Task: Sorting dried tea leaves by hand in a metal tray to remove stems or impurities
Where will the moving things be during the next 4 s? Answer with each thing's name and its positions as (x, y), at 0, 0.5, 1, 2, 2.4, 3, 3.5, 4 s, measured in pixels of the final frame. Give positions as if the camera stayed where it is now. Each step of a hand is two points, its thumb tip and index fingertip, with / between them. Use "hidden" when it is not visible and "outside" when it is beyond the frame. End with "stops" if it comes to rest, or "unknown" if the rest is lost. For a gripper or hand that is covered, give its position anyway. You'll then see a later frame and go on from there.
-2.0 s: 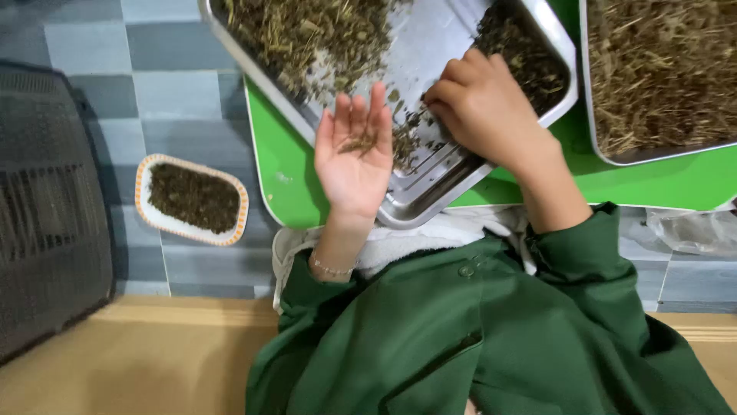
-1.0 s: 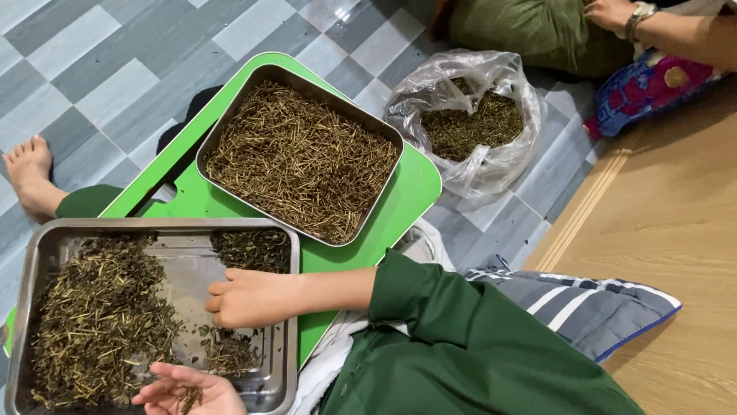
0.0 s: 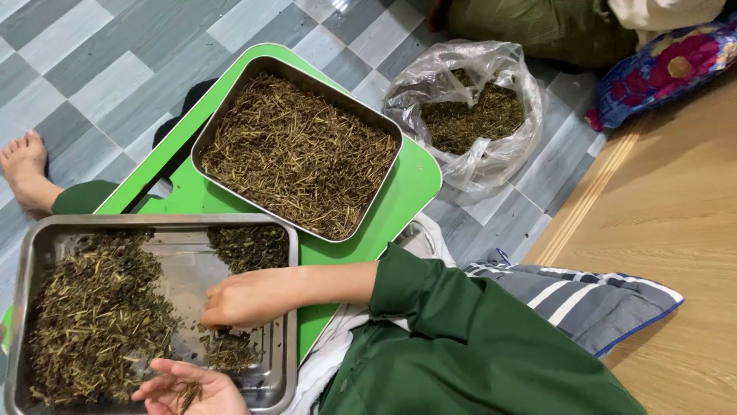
left hand: (150, 401)/(137, 395) (153, 396)/(152, 382) (158, 382)/(161, 357) (156, 395)/(150, 378) (155, 395)/(147, 379) (148, 395)/(142, 376) (154, 396)/(141, 383) (147, 401)/(141, 384)
right hand: (221, 320)/(223, 321) (203, 346)/(194, 340) (166, 347)/(156, 344) (218, 336)/(216, 328) (221, 322)/(222, 311) (175, 335)/(165, 333) (201, 380)/(199, 375) (173, 410)/(159, 412)

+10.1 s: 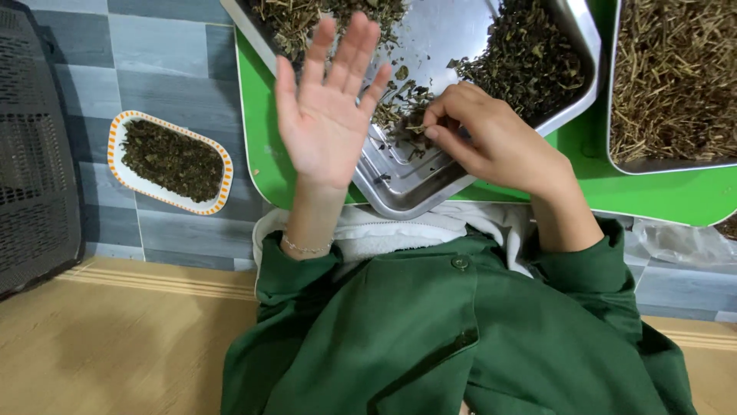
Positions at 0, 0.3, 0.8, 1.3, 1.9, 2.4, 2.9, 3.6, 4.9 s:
small bunch of thin tea stems: hidden hidden (324, 113) (329, 113) (331, 115) (366, 128) (370, 124) (355, 120) (353, 120)
left hand: (281, 62)/(331, 22) (357, 76)/(404, 50) (293, 68)/(318, 24) (304, 75)/(324, 31) (303, 77)/(321, 41) (343, 80)/(381, 51) (347, 83)/(382, 53) (326, 85)/(342, 57) (322, 83)/(341, 58)
right hand: (429, 129)/(431, 131) (409, 124)/(397, 121) (412, 140)/(415, 129) (420, 136)/(425, 132) (410, 141)/(418, 141) (391, 127)/(394, 129) (392, 107)/(371, 102) (420, 145)/(427, 147) (428, 132)/(433, 131)

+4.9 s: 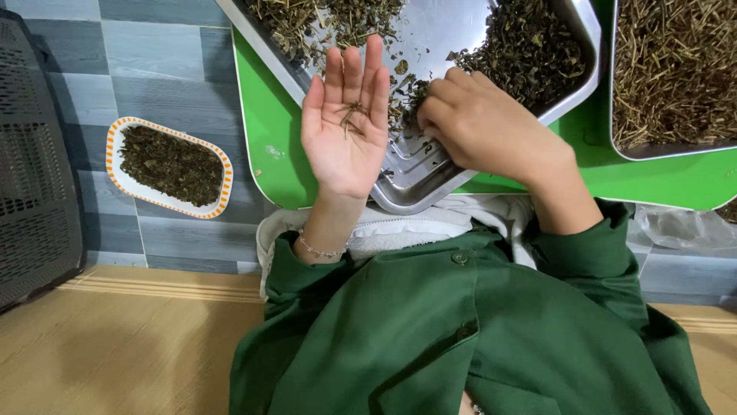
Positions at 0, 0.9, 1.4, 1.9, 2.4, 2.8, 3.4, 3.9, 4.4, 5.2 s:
small bunch of thin tea stems: (351, 116) (359, 119) (360, 116) (347, 116) (318, 112) (301, 112) (307, 113) (365, 121) (367, 121) (348, 122)
left hand: (319, 80)/(337, 54) (333, 77)/(357, 50) (334, 76)/(361, 52) (322, 71)/(346, 43) (282, 79)/(290, 46) (263, 82)/(265, 49) (271, 81)/(276, 51) (342, 77)/(373, 46) (344, 78)/(374, 47) (338, 73)/(353, 45)
right hand: (427, 126)/(431, 125) (441, 110)/(441, 104) (438, 118)/(444, 113) (396, 111)/(400, 108) (378, 126)/(387, 122) (373, 106)/(364, 97) (391, 90)/(385, 89) (382, 95)/(377, 85) (369, 85)/(367, 71) (411, 128)/(406, 121)

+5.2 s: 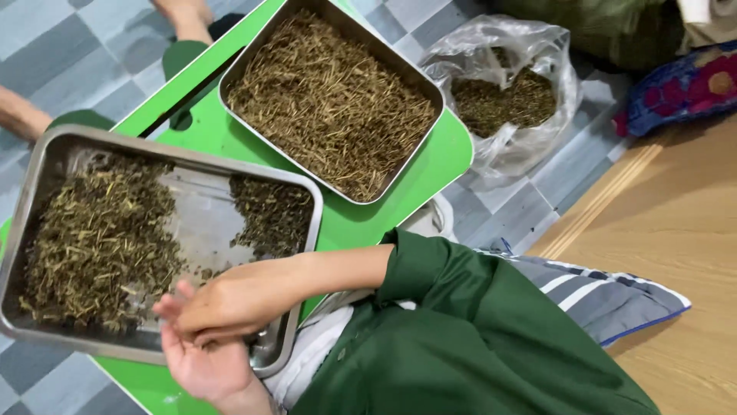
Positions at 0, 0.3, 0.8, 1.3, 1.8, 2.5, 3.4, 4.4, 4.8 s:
small bunch of thin tea stems: (200, 346) (198, 349) (190, 359) (184, 363) (187, 363) (188, 362) (195, 359) (194, 356) (200, 350)
left hand: (165, 327)/(158, 306) (164, 343)/(149, 334) (152, 352)/(138, 350) (147, 363)/(131, 355) (151, 364)/(136, 354) (152, 363)/(137, 353) (160, 362)/(147, 346) (158, 357)/(149, 341) (169, 340)/(170, 319)
right hand: (199, 342)/(200, 336) (242, 297)/(226, 296) (337, 152)/(333, 148) (345, 143)/(338, 138) (342, 165)/(337, 159) (301, 217)/(300, 216) (244, 294)/(243, 288) (232, 290)/(231, 286) (219, 298)/(219, 296)

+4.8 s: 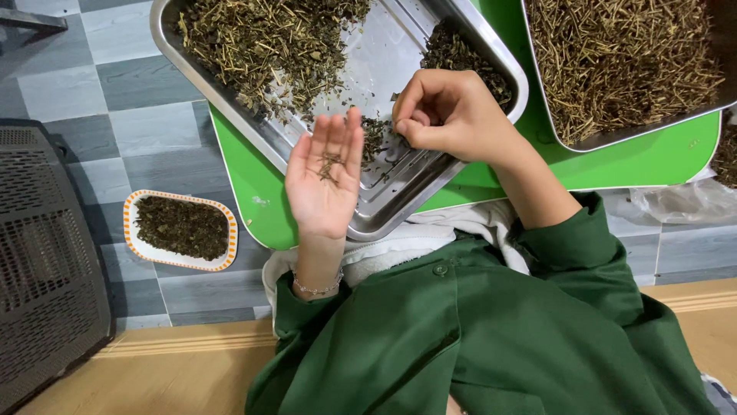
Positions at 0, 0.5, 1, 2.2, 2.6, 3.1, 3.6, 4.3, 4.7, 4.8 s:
left hand: (307, 137)/(324, 119) (317, 134)/(333, 109) (310, 135)/(326, 113) (313, 125)/(329, 103) (310, 126)/(324, 105) (309, 127)/(324, 106) (305, 128)/(320, 105) (306, 124)/(322, 103) (303, 127)/(318, 106) (301, 126)/(316, 106)
right hand: (396, 130)/(402, 129) (392, 133)/(395, 130) (393, 121)/(396, 127) (428, 102)/(423, 98) (413, 101)/(417, 92) (407, 149)/(408, 136) (392, 139)/(399, 132) (390, 129)/(395, 120) (386, 137)/(381, 130) (400, 128)/(396, 122)

